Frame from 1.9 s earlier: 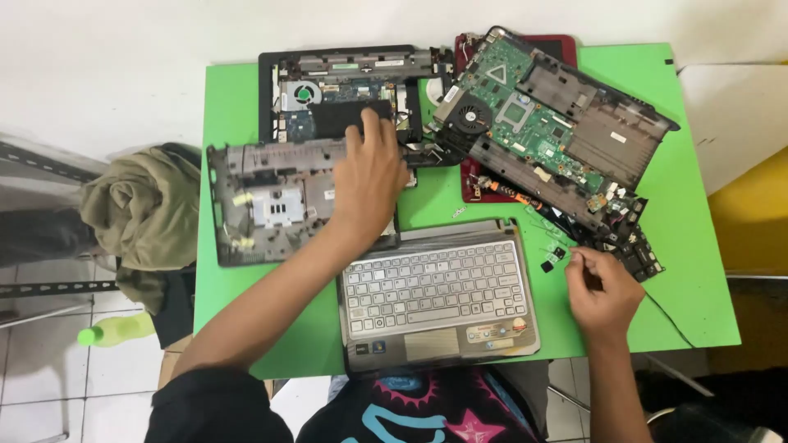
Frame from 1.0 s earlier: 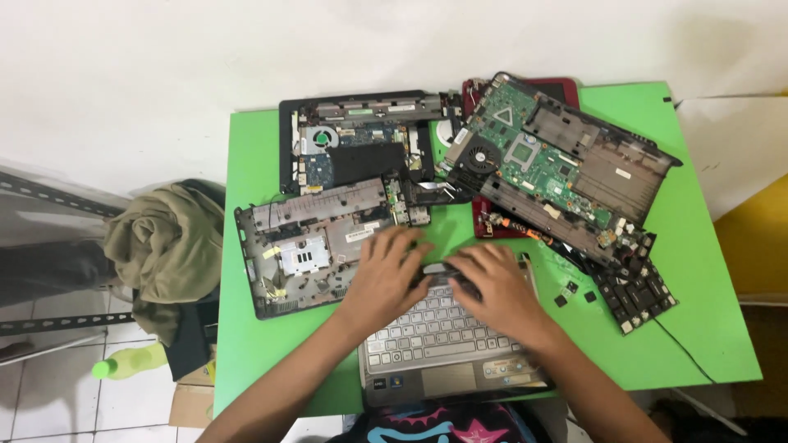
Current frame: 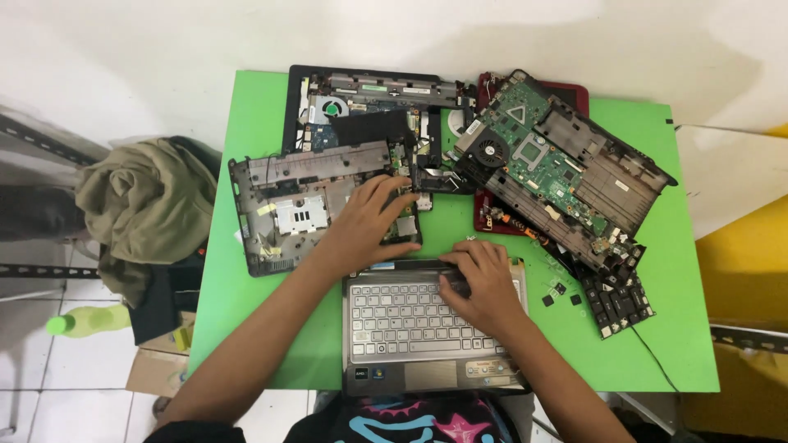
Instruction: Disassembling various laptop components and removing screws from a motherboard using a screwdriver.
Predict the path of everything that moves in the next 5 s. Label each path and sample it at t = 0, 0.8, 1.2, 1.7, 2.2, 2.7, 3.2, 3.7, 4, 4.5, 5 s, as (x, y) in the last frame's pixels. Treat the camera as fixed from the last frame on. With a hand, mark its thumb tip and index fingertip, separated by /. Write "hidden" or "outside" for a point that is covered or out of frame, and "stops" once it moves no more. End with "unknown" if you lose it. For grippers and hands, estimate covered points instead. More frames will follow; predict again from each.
gray laptop bottom shell with metal plate: (324, 206) (329, 227) stops
silver laptop keyboard and palmrest: (435, 327) (456, 317) (449, 293) (410, 226) (371, 125) (385, 138) (393, 148) stops
laptop base with green motherboard and fan: (558, 170) (558, 170) (558, 170) (558, 170) (561, 171) (565, 172) (589, 177) (664, 220) (681, 282) (472, 294) (393, 308)
left hand: (418, 247)/(416, 198) (384, 204)/(395, 212) (403, 211)/(405, 214) (330, 166)/(330, 185) (287, 102)/(304, 105) (306, 129)/(284, 110) (424, 236)/(430, 202) (427, 229)/(433, 203) (452, 247)/(449, 229) (392, 315)/(394, 266) (345, 270)/(373, 221)
right hand: (440, 278)/(443, 260) (480, 257)/(479, 249) (492, 238)/(493, 236) (598, 232)/(587, 215) (633, 220)/(648, 207) (633, 220)/(658, 205) (670, 219)/(677, 194) (752, 284)/(778, 261) (749, 400)/(787, 338) outside/(546, 384) (466, 440)/(422, 421)

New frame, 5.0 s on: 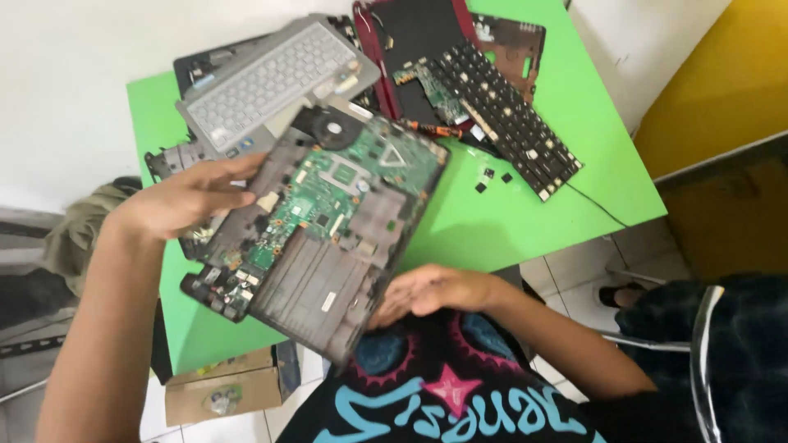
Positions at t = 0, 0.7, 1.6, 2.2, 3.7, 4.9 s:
laptop base with green motherboard and fan: (320, 228) (369, 272) (364, 253) stops
black laptop keyboard: (505, 119) (505, 119) (493, 113) (506, 60) (408, 27) (408, 27)
orange and black screwdriver: (437, 129) (437, 129) (437, 129) (437, 129) (429, 127) (434, 80)
left hand: (253, 201)/(274, 157) (328, 203)/(355, 185) (353, 190)/(358, 176) (351, 184)/(353, 166) (351, 186)/(355, 174) (352, 184)/(355, 173)
right hand: (410, 309)/(374, 313) (382, 346)/(359, 373) (487, 150)/(494, 120) (503, 109)/(526, 36) (427, 137)/(433, 125) (439, 80)/(431, 81)

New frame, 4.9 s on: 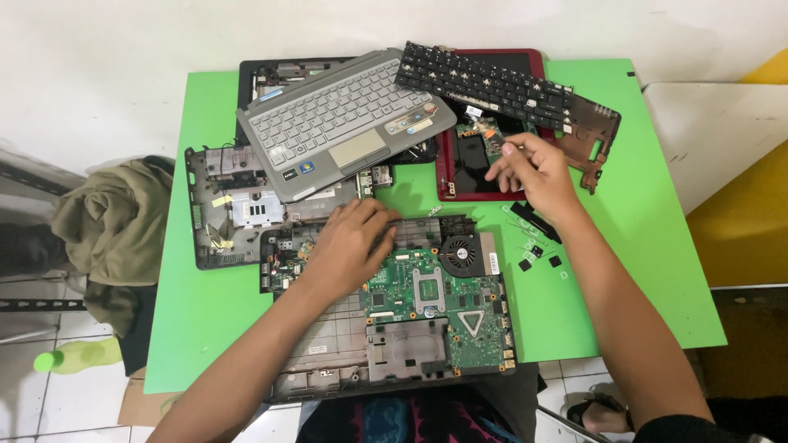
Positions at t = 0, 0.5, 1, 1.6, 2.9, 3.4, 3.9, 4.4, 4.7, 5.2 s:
laptop base with green motherboard and fan: (390, 308) (390, 308) (390, 308) (390, 308) (409, 284) (441, 272) stops
orange and black screwdriver: (502, 145) (470, 189) (468, 188) (462, 197) (520, 163) (522, 161) (500, 181) (512, 143) (516, 134) (480, 163)
left hand: (393, 234)/(398, 223) (403, 246)/(402, 221) (402, 247)/(402, 222) (402, 246)/(400, 221) (433, 209)/(436, 210) (421, 189)/(436, 186) (374, 220)/(380, 218) (369, 218)/(378, 219) (369, 217)/(376, 206) (350, 210)/(360, 203)
right hand: (509, 148)/(499, 146) (462, 204)/(451, 181) (458, 198)/(450, 182) (457, 211)/(449, 192) (499, 165)/(497, 156) (500, 162)/(499, 163) (485, 177)/(480, 168) (517, 151)/(503, 127) (526, 138)/(534, 116) (491, 146)/(486, 150)

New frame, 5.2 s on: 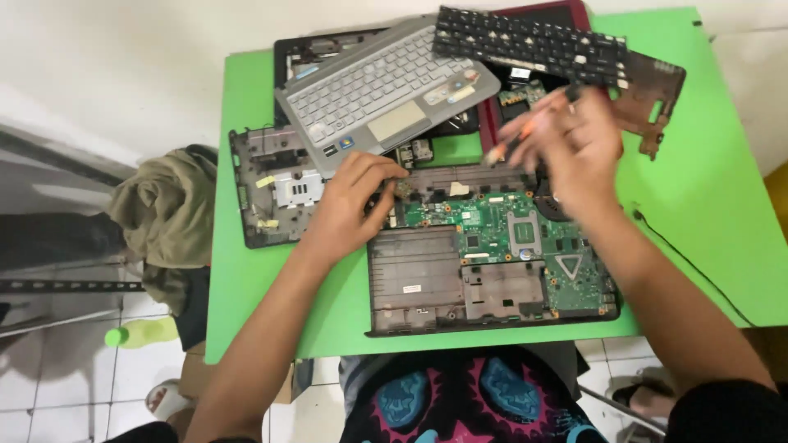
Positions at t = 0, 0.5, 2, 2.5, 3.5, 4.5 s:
orange and black screwdriver: (529, 128) (495, 151) (477, 155) (479, 164) (468, 169) (455, 166)
left hand: (394, 182)/(404, 175) (394, 183)/(404, 179) (430, 187)/(433, 180) (426, 185)/(431, 180) (423, 186)/(428, 182) (448, 197)/(451, 174)
right hand: (541, 109)/(537, 113) (508, 129)/(502, 127) (476, 151)/(469, 143) (478, 164)/(475, 154) (464, 171)/(465, 163) (451, 175)/(453, 141)

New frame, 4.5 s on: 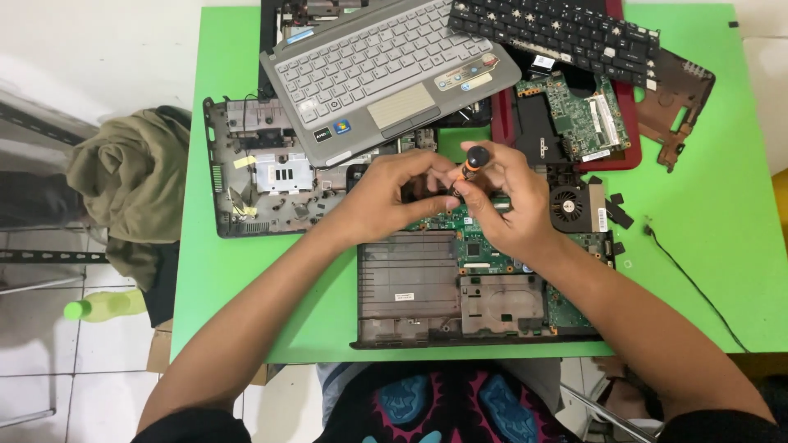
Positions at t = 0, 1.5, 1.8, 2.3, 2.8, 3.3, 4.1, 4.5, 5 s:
right hand: (459, 181)/(466, 143) (459, 184)/(461, 165) (461, 178)/(461, 157) (461, 183)/(456, 165) (470, 181)/(456, 168) (460, 186)/(460, 162) (457, 187)/(461, 168) stops

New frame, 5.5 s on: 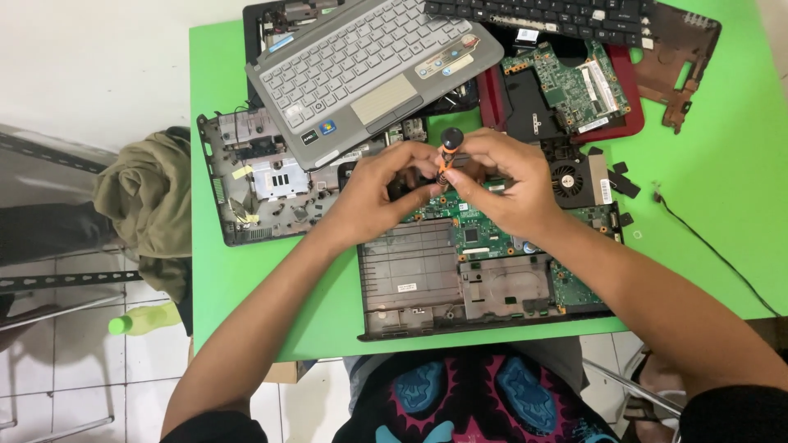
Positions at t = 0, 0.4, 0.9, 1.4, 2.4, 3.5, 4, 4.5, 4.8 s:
left hand: (439, 190)/(443, 161) (442, 189)/(445, 170) (437, 191)/(436, 166) (438, 186)/(443, 164) (440, 190)/(442, 170) (438, 188)/(449, 172) (439, 193)/(445, 172) (440, 195)/(445, 178) (440, 193)/(457, 174)

